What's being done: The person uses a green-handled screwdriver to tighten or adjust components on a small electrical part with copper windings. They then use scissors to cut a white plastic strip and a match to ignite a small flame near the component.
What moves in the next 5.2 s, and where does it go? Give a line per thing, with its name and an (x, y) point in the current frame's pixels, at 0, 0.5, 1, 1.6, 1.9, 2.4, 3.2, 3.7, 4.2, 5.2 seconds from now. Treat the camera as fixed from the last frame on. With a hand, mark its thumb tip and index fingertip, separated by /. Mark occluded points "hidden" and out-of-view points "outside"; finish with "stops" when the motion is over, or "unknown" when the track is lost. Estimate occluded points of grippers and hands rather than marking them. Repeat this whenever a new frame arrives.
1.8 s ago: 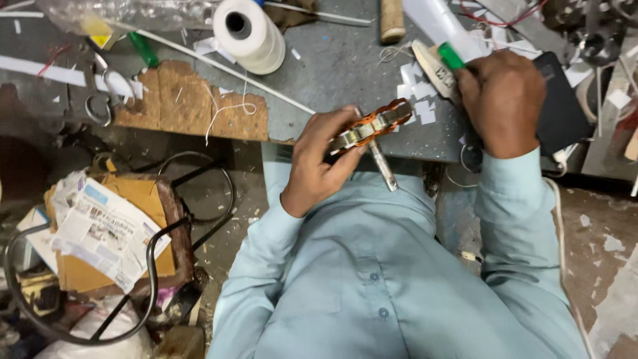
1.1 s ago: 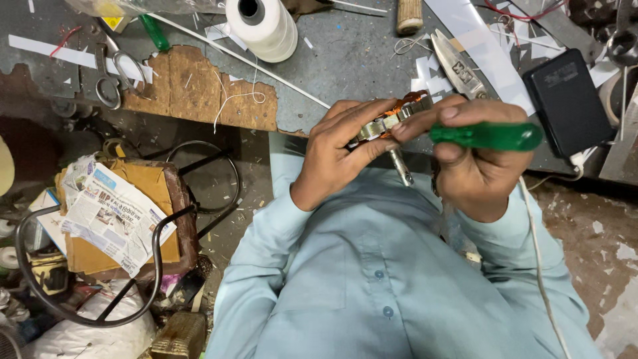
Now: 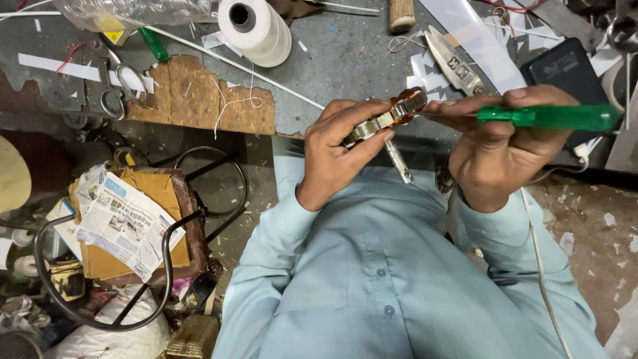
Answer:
motor stator with copper windings and shaft: (385, 121) (387, 121) (376, 115) (378, 118) (382, 123) (379, 125) (380, 123) (384, 133) (385, 141) (389, 114)
green-handled screwdriver: (533, 117) (528, 115) (499, 28) (461, 50) (461, 50) (461, 50) (461, 50) (461, 50) (461, 50) (489, 113)
small white insulation piece: hidden hidden hidden (423, 139) (400, 126) (393, 129) (399, 120) (389, 144) hidden hidden
left hand: (389, 135)/(384, 104) (392, 137)/(387, 103) (372, 135)/(366, 103) (378, 137)/(371, 104) (385, 142)/(378, 107) (384, 136)/(378, 110) (382, 139)/(377, 109) (388, 159)/(381, 123) (393, 165)/(390, 135) (394, 139)/(387, 91)
right hand: (496, 127)/(513, 102) (496, 123)/(515, 100) (502, 48)/(514, 32) (430, 137)/(429, 129) (414, 127)/(414, 120) (398, 144)/(394, 135) (396, 142)/(387, 132) (399, 147)/(406, 112) (409, 159)/(409, 117) (460, 131)/(474, 94)

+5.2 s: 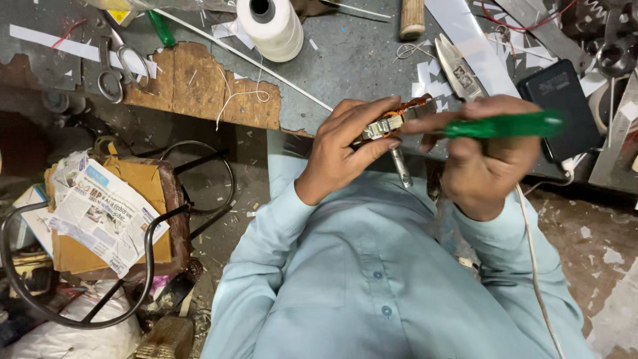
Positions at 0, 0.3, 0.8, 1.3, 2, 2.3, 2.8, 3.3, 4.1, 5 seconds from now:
motor stator with copper windings and shaft: (392, 123) (394, 126) (393, 120) (378, 123) (386, 125) (386, 126) (385, 132) (388, 141) (371, 119) (389, 120)
green-handled screwdriver: (493, 127) (480, 166) (461, 186) (465, 67) (465, 67) (465, 67) (465, 67) (465, 67) (452, 57) (479, 154)
small white insulation piece: hidden hidden hidden hidden (417, 129) (404, 131) (403, 138) (396, 150) hidden hidden
left hand: (395, 147)/(391, 100) (396, 145)/(392, 110) (394, 134)/(392, 105) (372, 144)/(365, 114) (388, 144)/(382, 110) (388, 143)/(384, 114) (391, 146)/(388, 118) (393, 164)/(392, 126) (368, 132)/(358, 103) (393, 137)/(388, 106)
right hand: (463, 143)/(478, 108) (444, 161)/(452, 137) (433, 170)/(458, 152) (451, 98)/(453, 94) (427, 135)/(434, 119) (422, 136)/(419, 128) (413, 149)/(406, 143) (403, 157)/(402, 120) (462, 73)/(473, 69) (446, 138)/(474, 126)

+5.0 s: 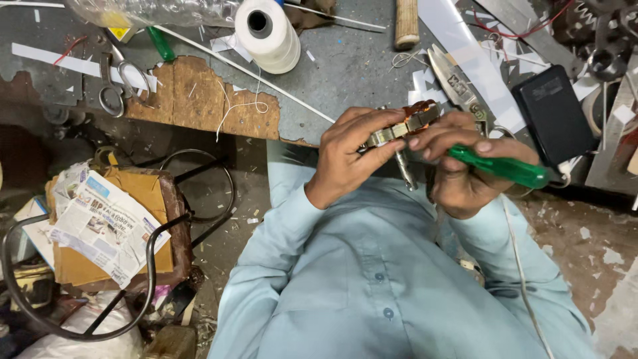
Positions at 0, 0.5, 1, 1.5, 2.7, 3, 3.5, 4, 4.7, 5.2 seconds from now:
motor stator with copper windings and shaft: (397, 130) (393, 119) (370, 136) (391, 135) (392, 148) (396, 148) (380, 125) (393, 126) stops
green-handled screwdriver: (488, 165) (442, 191) (466, 71) (466, 71) (466, 71) (466, 71) (483, 44) (468, 131) (527, 148) (446, 136)
small white insulation piece: hidden hidden hidden (419, 144) (402, 157) hidden hidden hidden hidden hidden
left hand: (401, 146)/(396, 116) (390, 137)/(388, 107) (367, 154)/(356, 125) (394, 153)/(390, 120) (397, 169)/(395, 134) (397, 170)/(394, 138) (373, 146)/(362, 105) (397, 152)/(395, 106) (399, 147)/(396, 107) (399, 142)/(401, 104)
right hand: (455, 148)/(483, 137) (422, 185)/(429, 180) (407, 149)/(422, 121) (432, 151)/(435, 144) (411, 164)/(415, 127) (414, 168)/(413, 131) (488, 64)/(494, 58) (438, 152)/(447, 121) (477, 160)/(510, 126) (424, 140)/(441, 118)

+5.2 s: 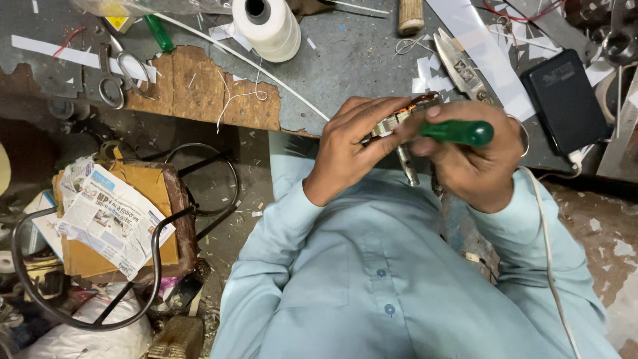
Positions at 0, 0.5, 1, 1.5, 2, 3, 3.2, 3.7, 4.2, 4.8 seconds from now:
motor stator with copper windings and shaft: (399, 119) (401, 120) (393, 120) (395, 128) (390, 131) (396, 140) (397, 144) (391, 130) (398, 122) (398, 123)
green-handled screwdriver: (451, 131) (550, 107) (539, 29) (477, 66) (477, 66) (477, 66) (477, 66) (489, 55) (504, 135) (483, 146)
small white insulation piece: hidden hidden hidden (422, 152) (419, 134) (406, 149) hidden hidden hidden hidden
left hand: (401, 136)/(403, 97) (405, 138)/(402, 103) (386, 140)/(380, 108) (392, 148)/(386, 114) (394, 148)/(388, 116) (402, 161)/(398, 127) (404, 163)/(400, 132) (383, 148)/(376, 113) (398, 147)/(392, 96) (399, 147)/(399, 105)
right hand: (427, 135)/(445, 111) (523, 114)/(543, 88) (521, 55)/(545, 37) (437, 156)/(435, 147) (432, 137)/(434, 132) (409, 152)/(413, 122) (409, 161)/(414, 131) (507, 73)/(514, 61) (468, 153)/(472, 118) (452, 135)/(443, 126)

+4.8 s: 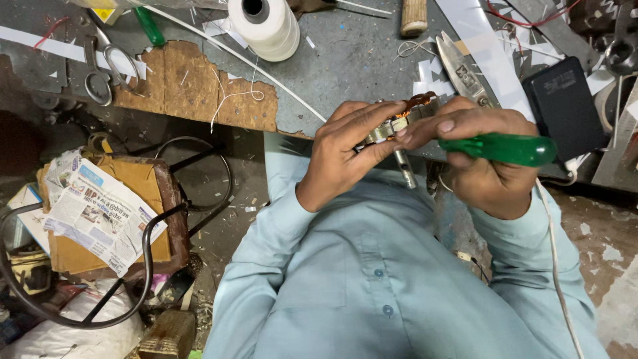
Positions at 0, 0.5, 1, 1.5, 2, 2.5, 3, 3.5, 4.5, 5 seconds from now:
motor stator with copper windings and shaft: (397, 123) (399, 130) (394, 122) (361, 119) (366, 123) (377, 118) (380, 122) (379, 126) (385, 134) (380, 122)
green-handled screwdriver: (486, 148) (483, 174) (537, 126) (508, 35) (472, 62) (472, 62) (472, 62) (472, 62) (458, 59) (541, 128)
small white insulation piece: hidden hidden hidden hidden (403, 136) (401, 133) (398, 128) (390, 132) (384, 145) hidden
left hand: (398, 147)/(397, 104) (401, 152)/(403, 110) (397, 141)/(394, 107) (353, 142)/(342, 112) (361, 146)/(351, 114) (382, 138)/(372, 101) (383, 142)/(377, 106) (379, 142)/(376, 112) (382, 158)/(375, 125) (382, 144)/(377, 102)
right hand: (453, 136)/(444, 127) (427, 164)/(437, 159) (500, 145)/(508, 121) (507, 59)/(522, 41) (404, 159)/(404, 142) (423, 132)/(425, 114) (416, 132)/(413, 127) (397, 144)/(387, 138) (471, 73)/(476, 59) (505, 125)/(518, 91)

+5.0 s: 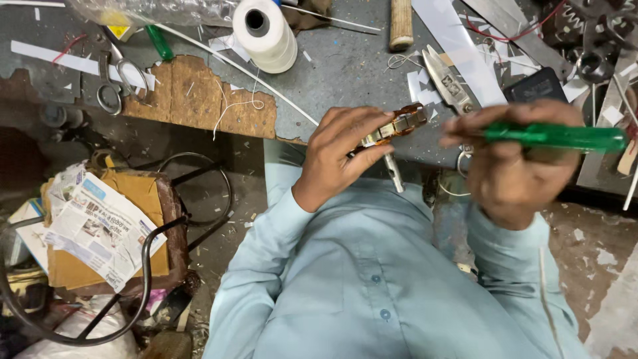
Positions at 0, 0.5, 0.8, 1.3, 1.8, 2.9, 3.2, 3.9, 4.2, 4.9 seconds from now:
motor stator with copper windings and shaft: (388, 131) (389, 127) (387, 127) (397, 126) (376, 127) (386, 132) (387, 133) (391, 155) (384, 136) (382, 126)
green-handled screwdriver: (540, 136) (490, 144) (529, 116) (427, 203) (466, 76) (466, 76) (466, 76) (466, 76) (463, 81) (464, 131)
left hand: (389, 152)/(386, 111) (391, 146)/(386, 114) (391, 144)/(387, 112) (398, 142)/(397, 112) (373, 148)/(365, 118) (389, 151)/(383, 118) (387, 150)/(387, 119) (393, 187)/(396, 150) (382, 154)/(375, 122) (383, 147)/(382, 105)
right hand: (507, 133)/(518, 103) (451, 153)/(467, 124) (504, 132)/(517, 99) (421, 188)/(422, 182) (453, 101)/(450, 86) (420, 144)/(415, 136) (396, 155)/(398, 148) (407, 179)/(409, 142) (478, 94)/(485, 79) (433, 149)/(440, 114)

